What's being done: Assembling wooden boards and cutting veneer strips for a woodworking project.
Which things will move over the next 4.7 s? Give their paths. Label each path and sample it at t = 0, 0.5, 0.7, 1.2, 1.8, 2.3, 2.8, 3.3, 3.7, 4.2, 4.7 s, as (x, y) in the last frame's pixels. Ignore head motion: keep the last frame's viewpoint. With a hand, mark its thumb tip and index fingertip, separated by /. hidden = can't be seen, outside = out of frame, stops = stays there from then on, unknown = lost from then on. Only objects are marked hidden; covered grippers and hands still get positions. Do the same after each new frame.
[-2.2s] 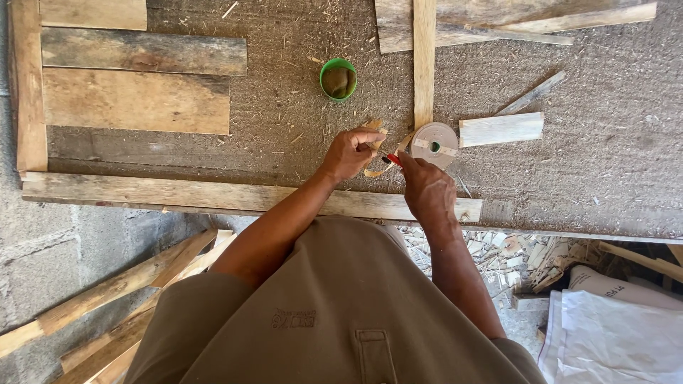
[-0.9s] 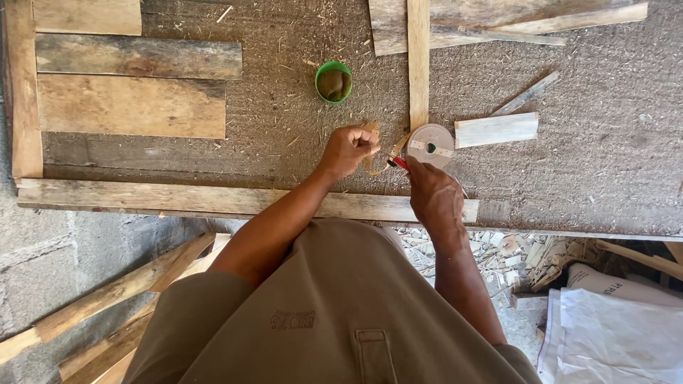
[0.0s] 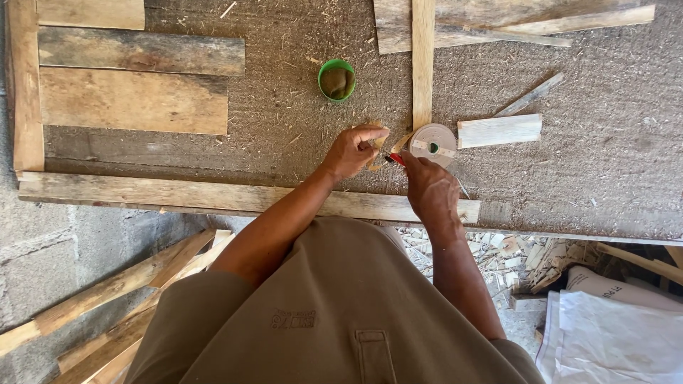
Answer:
red utility knife: (396, 158) (389, 155) (398, 156) (407, 158) (405, 158) (400, 157) (396, 155) (393, 150) (431, 147) (443, 138) (418, 117)
strip of brown veneer tape: (377, 146) (378, 147) (373, 145) (371, 141) (377, 139) (379, 139) (378, 139) (382, 141) (373, 138) (391, 120) (394, 118)
left hand: (378, 150)/(387, 133) (378, 148)/(388, 127) (375, 141)/(371, 129) (373, 137)/(372, 131) (379, 142)/(379, 136) (380, 150)/(384, 136) (378, 149)/(384, 135) (380, 145)/(390, 134) (372, 136)/(366, 123) (377, 113)/(374, 100) (381, 113)/(379, 102)
right hand: (411, 168)/(405, 158) (410, 170)/(396, 156) (415, 174)/(406, 160) (415, 170)/(415, 158) (416, 166)/(411, 153) (414, 165)/(406, 153) (414, 164)/(404, 153) (417, 169)/(401, 151) (438, 161)/(437, 148) (432, 148)/(440, 140) (406, 128)/(406, 122)

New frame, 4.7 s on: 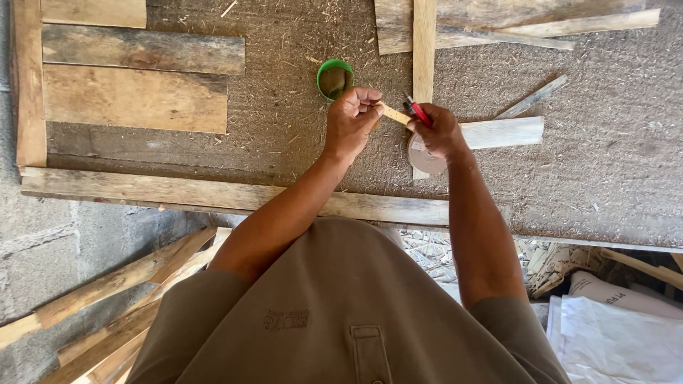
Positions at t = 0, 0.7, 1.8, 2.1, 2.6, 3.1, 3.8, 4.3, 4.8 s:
red utility knife: (419, 113) (422, 161) (393, 159) (386, 155) (383, 151) (380, 148) (403, 157) (395, 154) (389, 151)
strip of brown veneer tape: (395, 114) (387, 142) (363, 141) (362, 139) (362, 140) (367, 139) stops
left hand: (382, 108)/(379, 97) (394, 139)/(403, 135) (365, 143)/(368, 128) (360, 142)/(367, 128) (361, 143)/(368, 127) (363, 141)/(373, 127) (368, 135)/(369, 130) (368, 141)/(370, 127) (369, 143)/(373, 129)
right hand: (407, 125)/(407, 118) (406, 164)/(405, 166) (400, 163)/(398, 153) (391, 159)/(391, 151) (389, 157)/(388, 149) (394, 158)/(389, 146) (409, 166)/(410, 157) (401, 161)/(400, 151) (397, 157)/(396, 149)

